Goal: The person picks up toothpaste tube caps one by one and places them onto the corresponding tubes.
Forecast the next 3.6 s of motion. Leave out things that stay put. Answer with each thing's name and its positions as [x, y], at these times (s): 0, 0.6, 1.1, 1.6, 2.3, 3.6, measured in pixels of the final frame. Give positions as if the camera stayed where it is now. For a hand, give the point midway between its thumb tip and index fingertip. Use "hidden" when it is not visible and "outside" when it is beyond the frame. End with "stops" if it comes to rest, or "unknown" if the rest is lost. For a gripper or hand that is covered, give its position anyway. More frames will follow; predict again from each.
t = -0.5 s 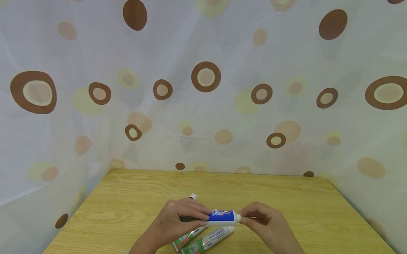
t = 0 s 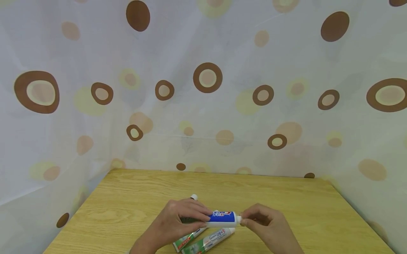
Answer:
blue and green toothpaste tube: [212, 218] [213, 218] [212, 218] [210, 215] [211, 207] [218, 203]
white toothpaste cap: [240, 219] [239, 219] [238, 219] [234, 216] [235, 208] hidden
left hand: [213, 219] [214, 218] [214, 219] [212, 215] [213, 207] [220, 201]
right hand: [243, 214] [243, 213] [242, 213] [239, 212] [235, 203] [231, 201]

